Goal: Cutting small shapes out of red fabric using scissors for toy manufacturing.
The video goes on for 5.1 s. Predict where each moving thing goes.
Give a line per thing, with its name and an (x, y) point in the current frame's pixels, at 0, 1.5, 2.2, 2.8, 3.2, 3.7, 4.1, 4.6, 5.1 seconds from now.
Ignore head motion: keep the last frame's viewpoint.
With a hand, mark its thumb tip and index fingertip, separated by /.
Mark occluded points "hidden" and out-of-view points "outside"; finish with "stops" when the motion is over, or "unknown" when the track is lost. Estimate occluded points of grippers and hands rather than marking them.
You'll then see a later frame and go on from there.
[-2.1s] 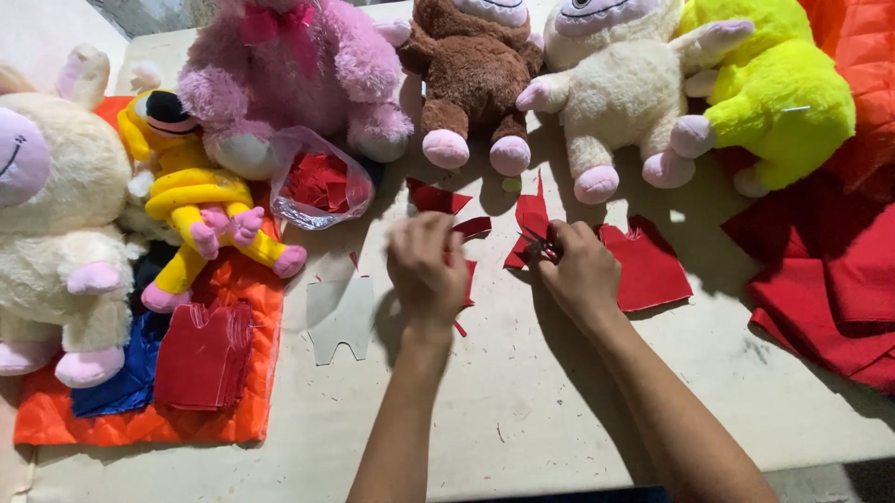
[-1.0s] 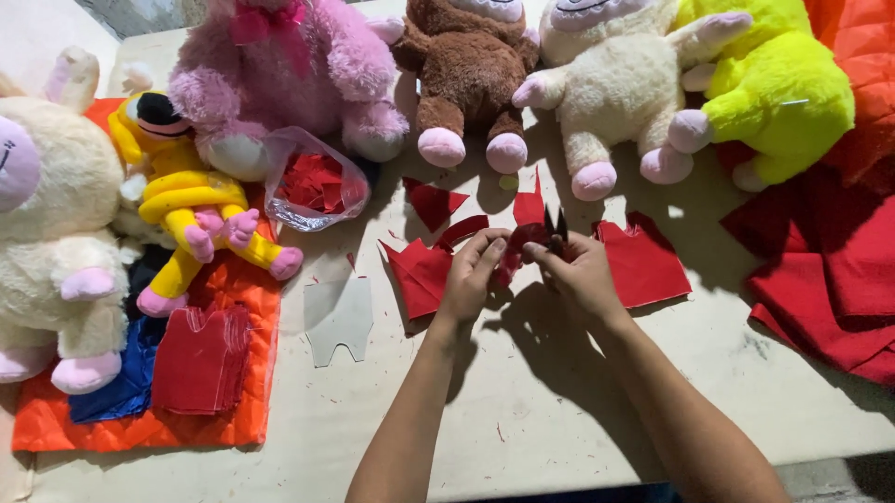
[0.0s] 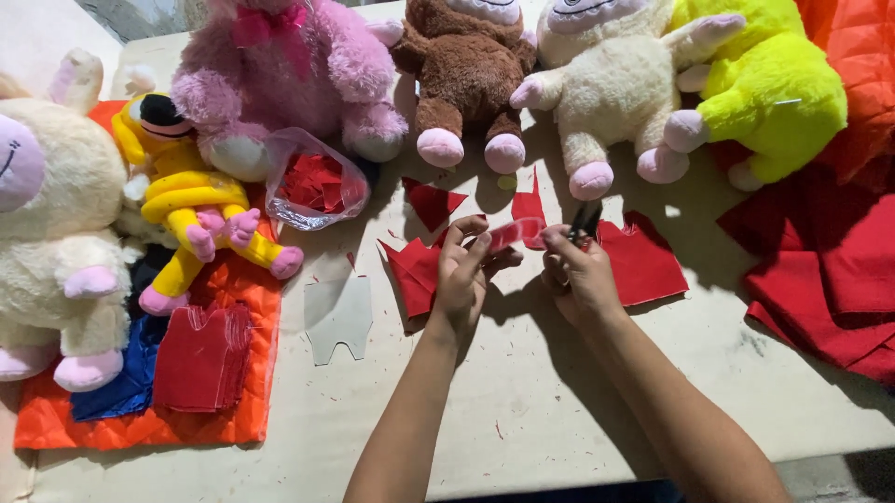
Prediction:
small black thread snips: (583, 224) (511, 248) (512, 250) (512, 249) (513, 250) stops
small red fabric strip: (516, 233) (488, 233) (494, 236) (493, 235) (495, 236) (495, 236) (495, 236) (491, 243) (487, 244)
left hand: (488, 236)/(485, 225) (497, 243)/(489, 211) (502, 248)/(494, 214) (502, 246)/(492, 210) (506, 250)/(498, 213) (508, 252)/(499, 213) (506, 252)/(496, 214) (499, 253)/(495, 220) (504, 255)/(495, 221)
right hand: (545, 231)/(547, 230) (518, 245)/(512, 275) (517, 245)/(506, 271) (517, 247)/(507, 270) (519, 244)/(510, 270) (521, 246)/(513, 274) (519, 246)/(512, 275) (525, 244)/(522, 278) (526, 252)/(523, 279)

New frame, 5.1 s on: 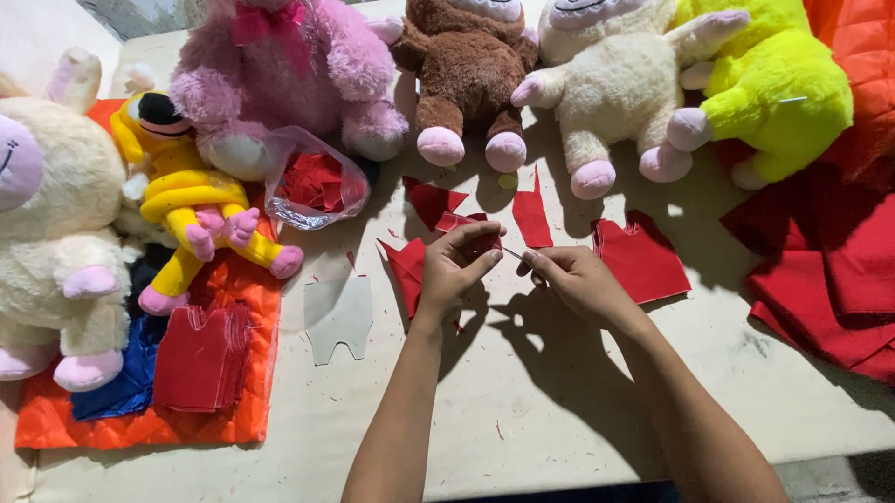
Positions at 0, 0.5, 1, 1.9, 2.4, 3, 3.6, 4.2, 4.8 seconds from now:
small black thread snips: (516, 254) (517, 257) (516, 255) (517, 257) (518, 251) (515, 258) (537, 233) (532, 243) (533, 246)
left hand: (505, 254)/(496, 220) (512, 259)/(506, 221) (510, 257)/(503, 219) (512, 259)/(504, 219) (508, 258)/(498, 218) (509, 265)/(503, 219) (503, 256)/(494, 211) (510, 256)/(503, 215) (492, 246)/(486, 204)
right hand: (528, 250)/(524, 278) (526, 252)/(525, 283) (525, 254)/(518, 279) (525, 256)/(519, 280) (528, 248)/(523, 276) (522, 253)/(517, 281) (525, 242)/(522, 256) (515, 260)/(517, 262) (550, 231)/(532, 268)

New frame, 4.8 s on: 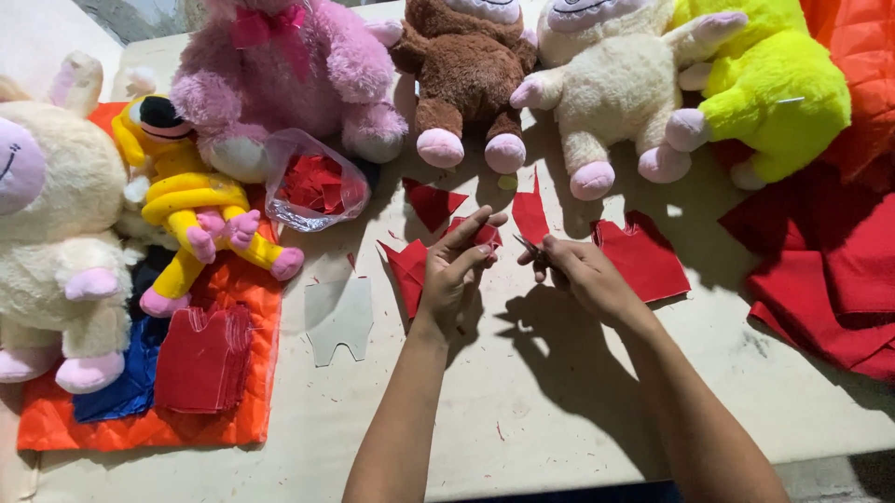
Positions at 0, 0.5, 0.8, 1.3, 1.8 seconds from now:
left hand: (491, 248)/(485, 206) (491, 266)/(472, 201) (502, 265)/(484, 207) (491, 247)/(491, 207) (500, 268)/(490, 207)
right hand: (548, 232)/(531, 269) (538, 244)/(523, 266) (533, 250)/(525, 247) (531, 259)/(529, 245) (532, 258)/(525, 242)

